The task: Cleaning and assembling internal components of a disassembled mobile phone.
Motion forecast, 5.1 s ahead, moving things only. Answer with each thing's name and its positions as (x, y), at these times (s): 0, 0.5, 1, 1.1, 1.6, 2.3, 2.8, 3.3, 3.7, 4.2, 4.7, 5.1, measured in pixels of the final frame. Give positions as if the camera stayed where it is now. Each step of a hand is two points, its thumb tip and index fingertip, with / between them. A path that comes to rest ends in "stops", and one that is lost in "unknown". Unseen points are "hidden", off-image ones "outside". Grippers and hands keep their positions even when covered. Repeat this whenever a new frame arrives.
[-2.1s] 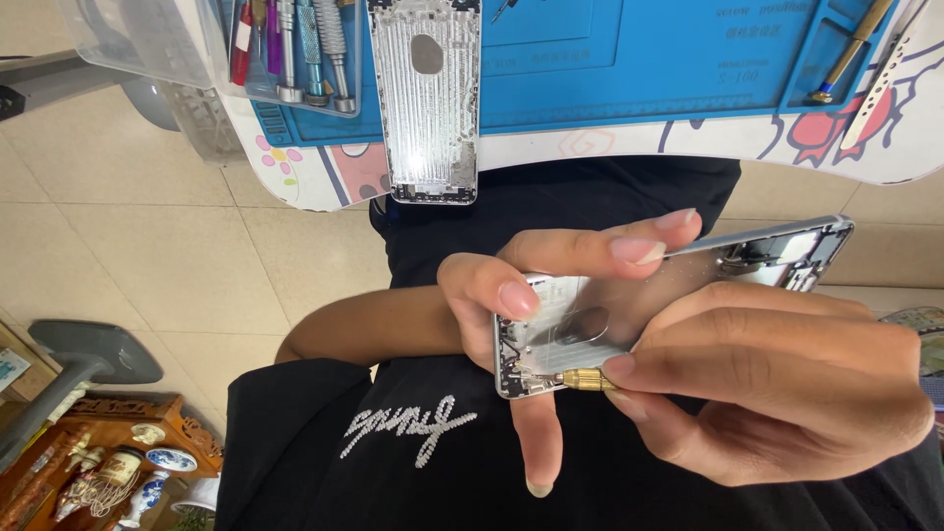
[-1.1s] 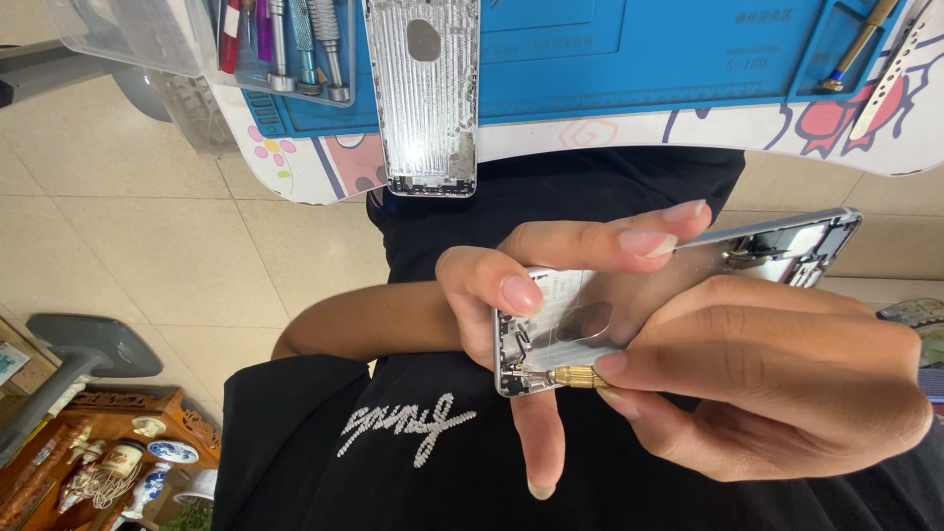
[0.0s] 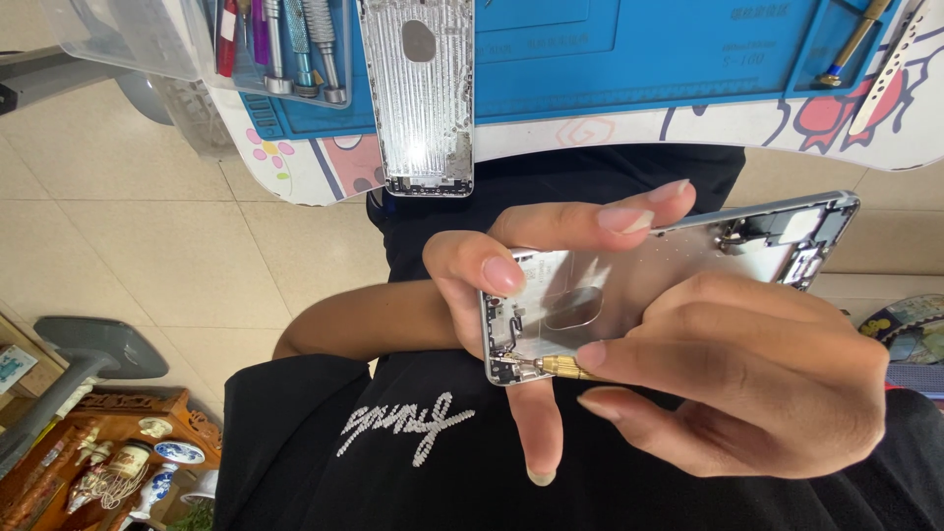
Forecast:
silver phone housing with components: (656, 280) (647, 271) (644, 275) (645, 275) (641, 269) (614, 246) (532, 287) (571, 344) (569, 343) (578, 349) (598, 351) (614, 345)
gold precision screwdriver: (578, 367) (592, 349) (600, 348) (593, 345) (586, 334) (590, 318) (758, 254) (624, 354) (626, 343) (639, 318) (686, 325) (757, 311)
left hand: (547, 464)/(502, 274) (527, 435)/(498, 233) (530, 427)/(507, 219) (530, 425)/(507, 218) (531, 416)/(509, 219) (524, 374)/(490, 182) (324, 192)/(546, 98) (436, 265)/(686, 205) (448, 284)/(697, 214) (467, 264)/(703, 213) (523, 284)/(704, 217) (578, 254)/(697, 201)
right hand: (585, 395)/(604, 346) (572, 374)/(609, 323) (571, 378)/(601, 315) (576, 370)/(599, 322) (566, 357)/(588, 304) (550, 328)/(565, 283) (749, 272)/(733, 272) (570, 355)/(590, 365) (580, 342)/(592, 363) (591, 393)/(594, 337) (649, 414)/(629, 338) (711, 397)/(691, 340)

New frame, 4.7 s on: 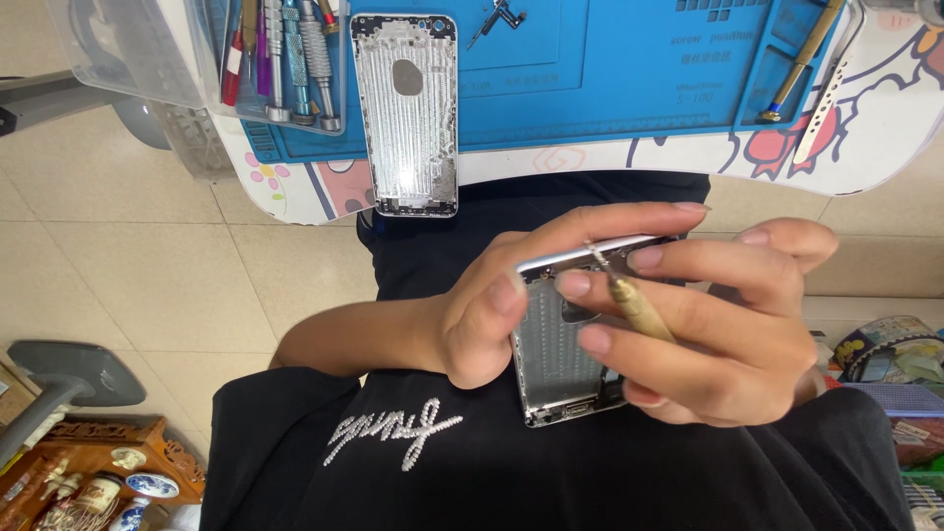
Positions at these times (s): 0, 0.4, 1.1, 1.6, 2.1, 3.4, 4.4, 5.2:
silver phone housing with components: (569, 336) (584, 334) (586, 330) (577, 296) (600, 296) (598, 285) (593, 274) (593, 271)
gold precision screwdriver: (645, 317) (698, 300) (693, 293) (623, 359) (572, 367) (553, 344) (577, 347) (568, 332)
left hand: (504, 275)/(658, 226) (551, 254)/(652, 213) (558, 257)/(654, 214) (457, 285)/(610, 189) (437, 305)/(544, 234) (388, 320)/(527, 224) (397, 298)/(516, 194) (404, 278)/(516, 198)
right hand: (614, 393)/(598, 331) (664, 374)/(648, 328) (651, 352)/(639, 317) (651, 360)/(641, 336) (598, 384)/(589, 349) (580, 372)/(570, 331) (559, 390)/(574, 299) (548, 362)/(563, 310)

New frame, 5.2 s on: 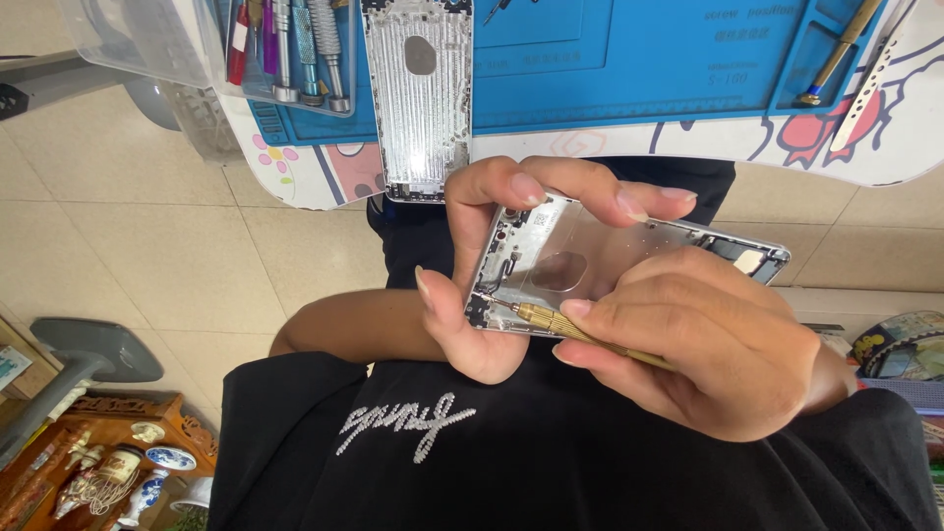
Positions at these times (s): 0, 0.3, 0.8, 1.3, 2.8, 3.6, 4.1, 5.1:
silver phone housing with components: (612, 271) (612, 272) (575, 329) (598, 350) (622, 275) (660, 110) (655, 81) (659, 32)
gold precision screwdriver: (583, 333) (578, 334) (800, 271) (693, 299) (827, 140) outside outside outside
small black flex cable: (503, 3) (503, 3) (503, 3) (503, 3) (503, 3) (503, 3) (503, 3) (556, 9)
left hand: (411, 276)/(531, 192) (406, 282)/(534, 201) (420, 201)/(648, 225) (521, 334)/(706, 216) (624, 273)/(683, 222) (623, 218)/(636, 188) (623, 199)/(638, 184) (513, 25)/(493, 3)
right hand: (561, 364)/(579, 311) (563, 362)/(583, 314) (742, 303)/(738, 306) (601, 416)/(605, 311) (715, 193)/(770, 136) outside outside outside

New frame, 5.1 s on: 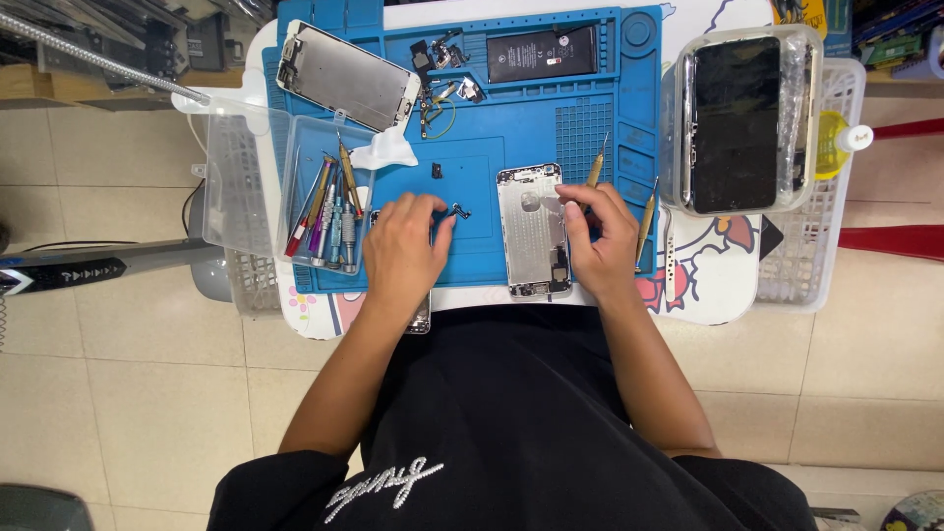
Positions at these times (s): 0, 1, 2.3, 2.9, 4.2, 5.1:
gold precision screwdriver: (593, 177) (535, 263) (527, 251) (523, 260) (529, 264) (553, 242)
small black flex cable: (456, 211) (514, 295) (503, 295) (506, 303) (506, 302) (523, 272)
left hand: (452, 219)/(441, 210) (490, 292)/(479, 283) (472, 298)/(463, 285) (489, 312)/(476, 283) (489, 299)/(494, 291) (487, 294)/(491, 266)
right hand: (569, 204)/(562, 190) (513, 298)/(512, 279) (507, 287)/(508, 277) (504, 295)/(504, 285) (505, 297)/(505, 281) (530, 272)/(538, 275)

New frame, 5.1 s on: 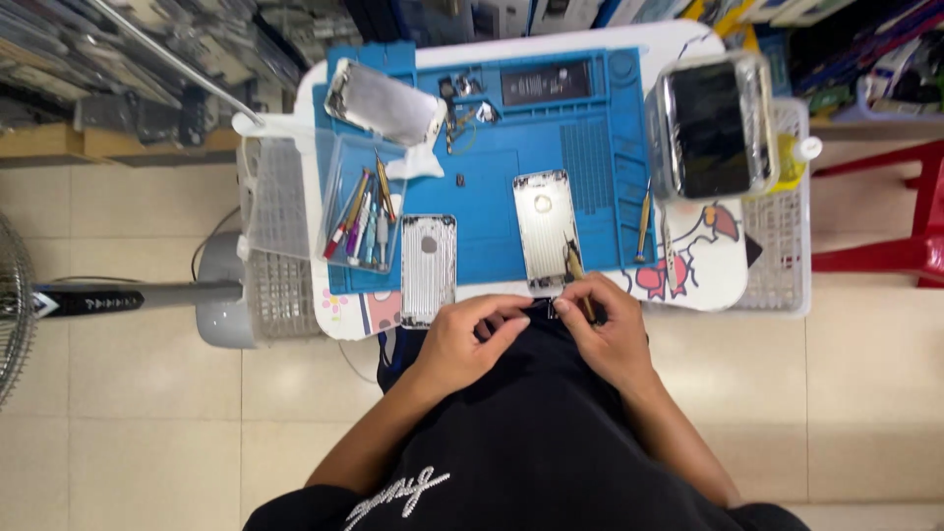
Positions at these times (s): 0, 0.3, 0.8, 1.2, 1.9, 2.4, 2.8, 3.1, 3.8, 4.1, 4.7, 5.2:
silver phone housing with components: (547, 230) (547, 230) (547, 230) (538, 278) (524, 319) (496, 356) (457, 355) (445, 356) (472, 378) (473, 378) (479, 376) (481, 378)
gold precision screwdriver: (578, 274) (571, 286) (587, 252) (589, 247) (581, 288) (553, 332) (604, 299) (562, 296) (512, 273) (519, 274) (522, 282) (527, 282)
small black flex cable: (546, 307) (542, 313) (556, 271) (554, 269) (545, 337) (521, 379) (563, 351) (530, 352) (491, 315) stops
left hand: (523, 323)/(525, 297) (527, 326)/(530, 295) (514, 285)/(503, 244) (518, 288)/(502, 238) (483, 276)/(523, 263) (475, 287)/(550, 271) (471, 277)/(550, 293) (464, 288)/(547, 303) (485, 316)/(528, 343) (485, 316)/(531, 347) (487, 315)/(533, 352) (487, 315)/(539, 345)
right hand: (558, 302)/(566, 305) (555, 308)/(558, 312) (567, 265)/(568, 266) (569, 268)/(567, 271) (558, 328)/(560, 324) (533, 376)/(537, 367) (567, 341)/(577, 327) (539, 345)/(538, 326) (499, 316)/(501, 301) stops

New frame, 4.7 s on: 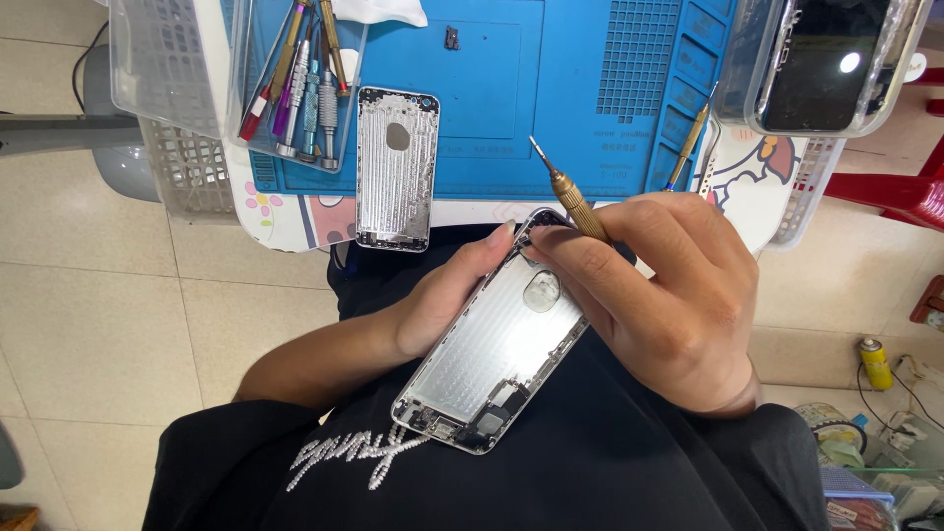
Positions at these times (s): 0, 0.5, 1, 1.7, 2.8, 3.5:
silver phone housing with components: (494, 333) (496, 335) (497, 332) (533, 332) (565, 312) (556, 318)
gold precision screwdriver: (580, 208) (588, 208) (603, 209) (677, 190) (674, 187) (673, 199)
small black flex cable: (527, 248) (533, 255) (536, 253) (541, 253) (571, 251) (583, 255)
left hand: (499, 230)/(551, 283) (499, 231)/(559, 274) (500, 233)/(553, 278) (506, 233)/(549, 289) (563, 260)/(559, 262) (573, 250)/(564, 242)
right hand: (531, 248)/(555, 242) (534, 247)/(553, 237) (539, 239)/(563, 236) (653, 342)/(637, 186) (645, 379)/(626, 199) (615, 415)/(631, 219)

